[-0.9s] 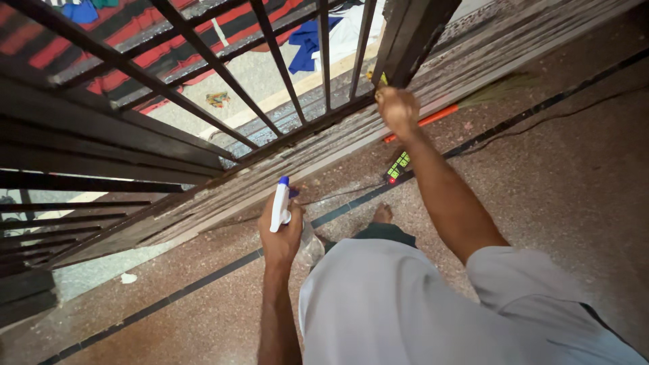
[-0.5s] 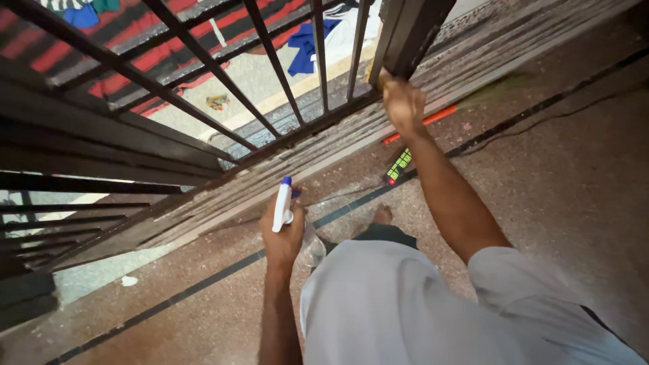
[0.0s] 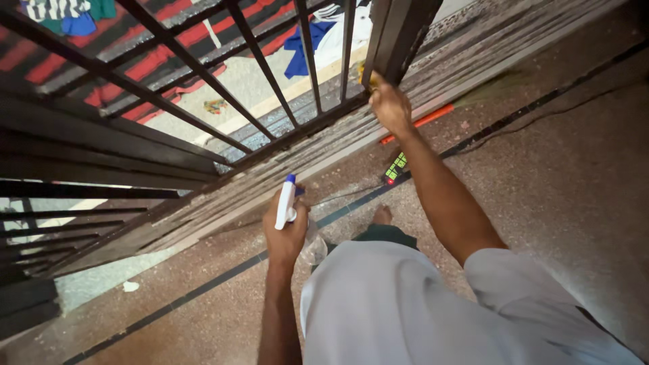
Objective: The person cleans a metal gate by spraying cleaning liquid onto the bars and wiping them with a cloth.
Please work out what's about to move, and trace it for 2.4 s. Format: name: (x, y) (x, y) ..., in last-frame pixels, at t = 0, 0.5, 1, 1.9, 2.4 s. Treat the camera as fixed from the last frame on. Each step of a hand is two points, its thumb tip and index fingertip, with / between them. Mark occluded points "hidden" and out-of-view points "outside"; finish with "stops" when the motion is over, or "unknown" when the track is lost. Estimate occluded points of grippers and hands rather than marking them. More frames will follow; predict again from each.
yellow cloth: (366, 77) (363, 93) outside (437, 17) (421, 40)
right hand: (369, 100)/(369, 92) (366, 99)/(367, 99) (396, 20)/(393, 7) (434, 20)/(426, 36) (433, 50)/(418, 23)

